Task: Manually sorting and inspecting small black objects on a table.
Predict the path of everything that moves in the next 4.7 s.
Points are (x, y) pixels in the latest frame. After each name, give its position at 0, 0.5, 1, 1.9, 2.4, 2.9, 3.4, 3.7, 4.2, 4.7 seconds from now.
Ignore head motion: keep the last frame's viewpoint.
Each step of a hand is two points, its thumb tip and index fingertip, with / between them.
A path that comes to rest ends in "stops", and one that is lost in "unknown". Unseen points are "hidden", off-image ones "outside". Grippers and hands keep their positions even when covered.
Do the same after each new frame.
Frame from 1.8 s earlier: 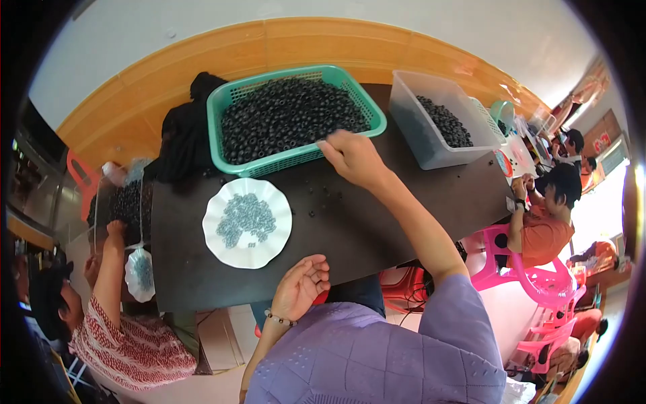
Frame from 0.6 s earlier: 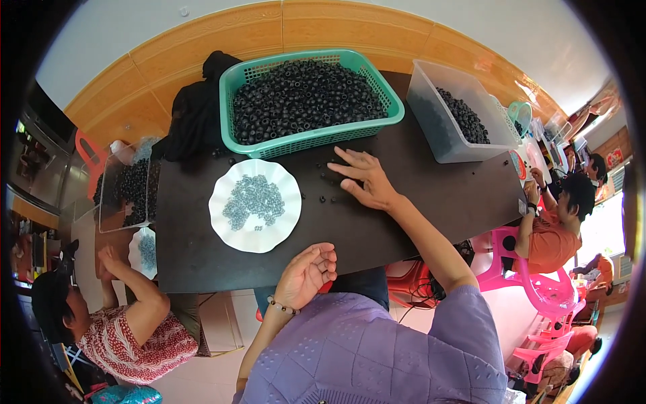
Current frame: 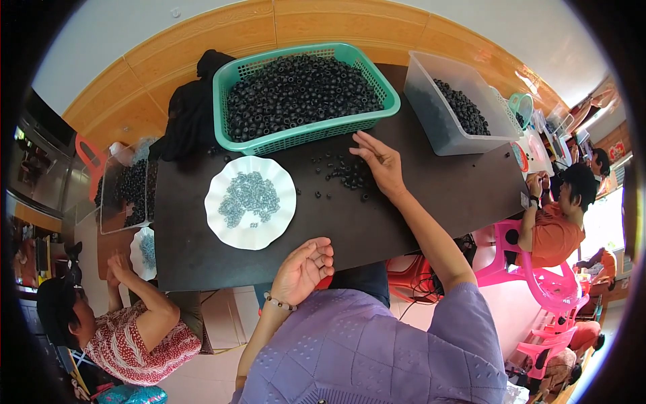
round black plastic shell: hidden hidden hidden hidden (330, 252) (294, 263) (267, 273) (269, 272) (269, 266) hidden
right hand: (361, 151)/(358, 133) (369, 141)/(366, 148) (359, 166)/(355, 158) (357, 202)/(355, 188) (340, 256)/(337, 242) (303, 253)/(294, 241) (260, 221)/(256, 218) (269, 200)/(262, 195) (252, 218)/(244, 219) (248, 214)/(243, 214)

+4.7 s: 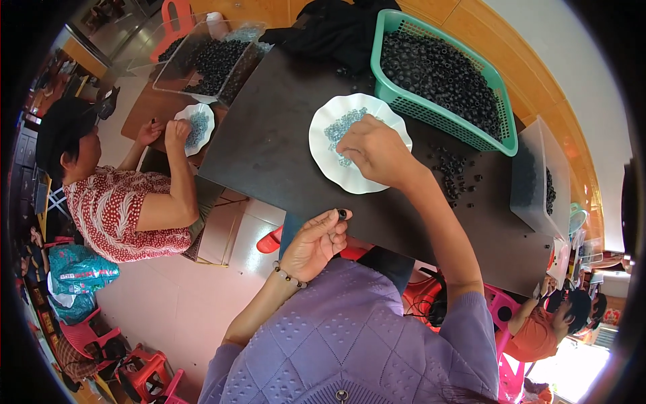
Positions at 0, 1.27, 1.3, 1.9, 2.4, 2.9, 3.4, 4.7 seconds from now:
round black plastic shell: hidden hidden hidden (356, 218) (374, 229) (375, 229) (394, 224) (406, 232)
tiny clear bluish insert: hidden hidden hidden (359, 218) (378, 229) (376, 229) (394, 225) (407, 232)
right hand: (352, 153)/(347, 149) (345, 149)/(342, 146) (345, 149)/(342, 146) (370, 221)/(363, 209) (392, 234)/(387, 223) (435, 222)/(436, 210) (469, 210)/(470, 202) (448, 232)/(457, 225)

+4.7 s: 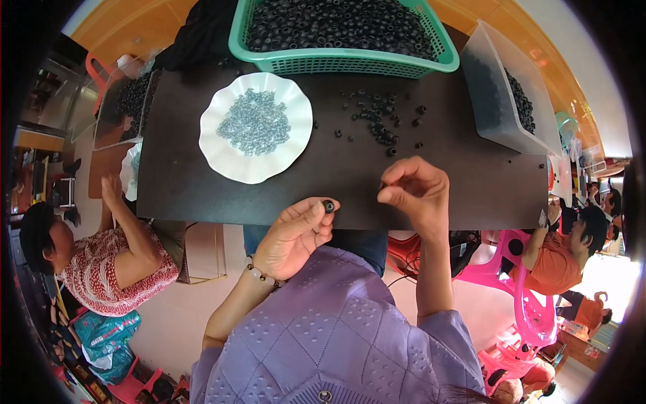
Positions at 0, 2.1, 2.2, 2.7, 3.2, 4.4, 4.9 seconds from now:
round black plastic shell: (328, 206) hidden (353, 222) (347, 221) (348, 224) (349, 243) (348, 248)
tiny clear bluish insert: (329, 206) hidden hidden (348, 223) hidden hidden hidden
small black plastic cap: (382, 187) hidden hidden (358, 222) (358, 225) (355, 243) (353, 249)
left hand: (317, 205)/(331, 206) (334, 216)/(344, 216) (343, 223)/(353, 222) (336, 220)/(349, 219) (334, 224)/(347, 219) (340, 238)/(349, 244) (335, 245)/(345, 252)
right hand: (379, 192)/(392, 180) (368, 232)/(367, 219) (369, 232)/(370, 220) (361, 228)/(366, 218) (359, 232)/(364, 220) (356, 259)/(339, 230) (351, 258)/(337, 237)

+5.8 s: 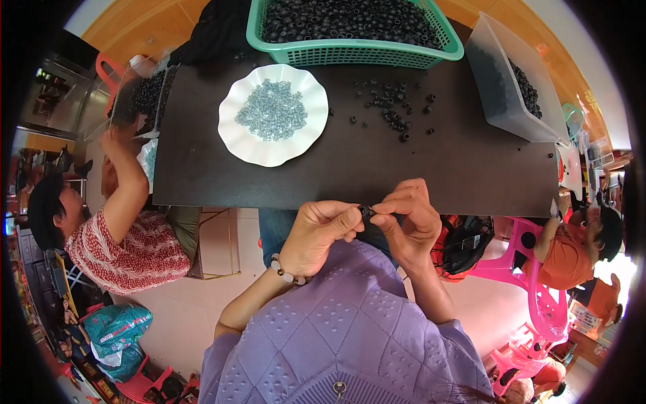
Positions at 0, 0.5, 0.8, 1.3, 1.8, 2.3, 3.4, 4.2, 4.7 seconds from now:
round black plastic shell: (363, 211) (364, 218) (366, 225) (368, 235) (369, 238) (372, 243) (370, 210) (369, 219) (360, 197)
small black plastic cap: (370, 212) (370, 219) (371, 226) (372, 236) hidden hidden hidden hidden (375, 199)
left hand: (351, 211)/(361, 212) (356, 218)/(363, 219) (356, 220)/(364, 232) (361, 225)/(366, 239) (359, 236)/(367, 246) (366, 242)/(373, 244) (360, 210)/(369, 216) (360, 219)/(368, 226) (349, 198)/(364, 190)
right hand: (369, 218)/(380, 210) (369, 229)/(374, 208) (372, 248)/(357, 215) (372, 251)/(359, 216) (368, 256)/(353, 221) (361, 250)/(356, 226) (374, 228)/(359, 195) (366, 224)/(360, 208) (381, 210)/(384, 190)

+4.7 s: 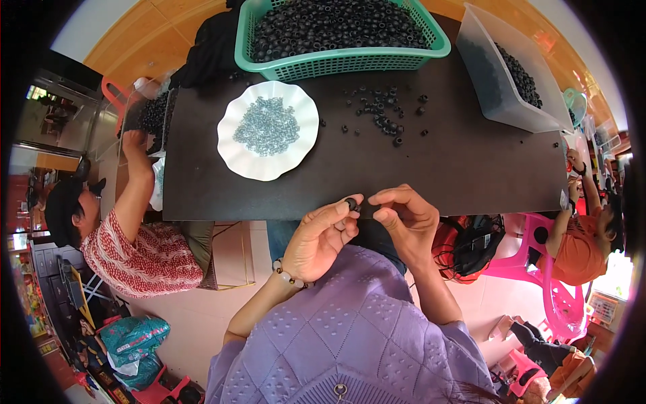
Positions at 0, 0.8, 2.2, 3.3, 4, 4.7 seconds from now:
round black plastic shell: (351, 204) (314, 182) hidden hidden hidden (333, 198)
tiny clear bluish insert: hidden (327, 187) (360, 153) (345, 181) (346, 189) (350, 186)
left hand: (341, 206)/(356, 197) (315, 186)/(326, 177) (324, 185)/(338, 189) (329, 178)/(341, 182) (335, 194)/(341, 189) (342, 202)/(345, 186)
right hand: (372, 215)/(374, 196) (361, 198)/(362, 194) (367, 159)/(371, 153) (359, 183)/(355, 175) (358, 194)/(356, 187) (361, 186)/(358, 182)

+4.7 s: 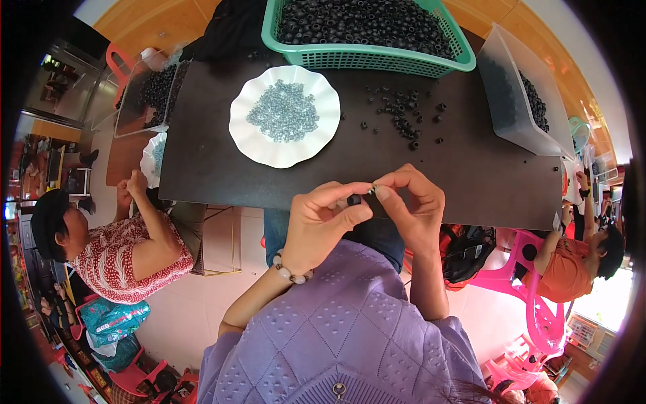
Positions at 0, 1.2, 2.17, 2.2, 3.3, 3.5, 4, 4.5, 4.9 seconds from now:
round black plastic shell: (353, 200) (347, 188) (353, 196) (353, 196) (352, 194) (356, 196) (360, 199) (360, 204) (359, 209)
tiny clear bluish insert: (371, 189) (361, 189) (357, 196) (357, 197) (353, 195) (357, 197) (361, 200) hidden hidden
small black plastic cap: hidden hidden hidden hidden (389, 186) (386, 189) (379, 201) (366, 206) (367, 209)
left hand: (363, 205)/(367, 188) (335, 190)/(355, 178) (345, 200)/(354, 187) (345, 201)/(354, 187) (339, 195)/(356, 187) (342, 196)/(358, 189) (348, 199)/(364, 193) (348, 205)/(363, 196) (352, 211)/(361, 198)
right hand: (382, 190)/(380, 186) (372, 192)/(373, 188) (370, 200)/(369, 194) (369, 201)/(367, 194) (397, 188)/(388, 180) (393, 192)/(384, 182) (383, 203)/(383, 194) (367, 210)/(371, 202) (366, 216)/(373, 207)

